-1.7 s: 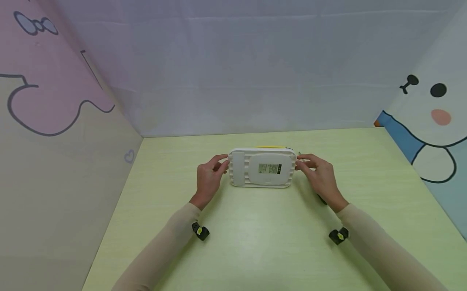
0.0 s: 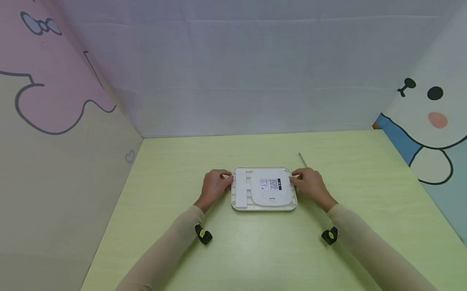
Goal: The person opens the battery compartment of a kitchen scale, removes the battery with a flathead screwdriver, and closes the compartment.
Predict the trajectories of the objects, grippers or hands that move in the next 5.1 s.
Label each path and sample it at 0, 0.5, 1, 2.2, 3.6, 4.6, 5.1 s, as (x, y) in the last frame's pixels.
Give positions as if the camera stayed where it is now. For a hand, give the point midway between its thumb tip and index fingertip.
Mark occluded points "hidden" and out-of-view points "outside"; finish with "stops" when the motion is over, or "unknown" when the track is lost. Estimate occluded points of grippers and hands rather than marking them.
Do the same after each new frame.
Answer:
white battery cover: (271, 195) (271, 195) (271, 195) (271, 194) (271, 194) (272, 191) (292, 181)
left hand: (232, 177) (240, 177) (249, 188) (249, 189) unknown
right hand: (290, 177) (284, 177) (273, 193) (275, 192) (279, 197) (281, 195) (302, 183)

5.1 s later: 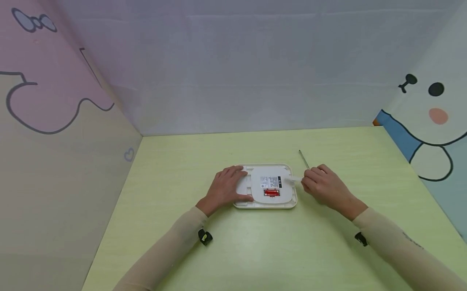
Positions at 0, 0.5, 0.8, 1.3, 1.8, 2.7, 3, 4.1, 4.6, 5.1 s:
white battery cover: (293, 179) (325, 175) (332, 177) stops
dark-handled flathead screwdriver: (305, 161) (305, 161) (305, 161) (305, 161) (305, 161) (316, 181) (317, 179) (315, 175) (304, 186) hidden
right hand: (303, 181) (335, 178) (341, 178) (341, 183) (337, 182) (314, 183) (317, 181) (321, 173) (319, 180) (318, 181)

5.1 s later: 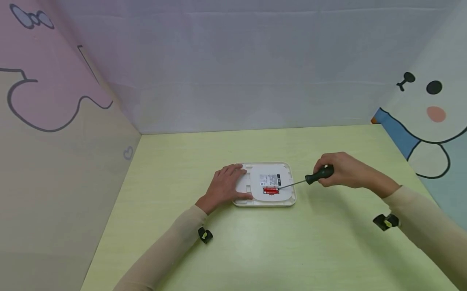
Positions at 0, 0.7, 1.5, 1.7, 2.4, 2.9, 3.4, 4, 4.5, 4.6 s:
dark-handled flathead screwdriver: (312, 178) (316, 180) (318, 188) (318, 190) (321, 189) (321, 184) (316, 183) (305, 179) stops
right hand: (317, 179) (320, 180) (322, 189) (322, 190) (324, 190) (324, 184) (321, 184) (311, 181) stops

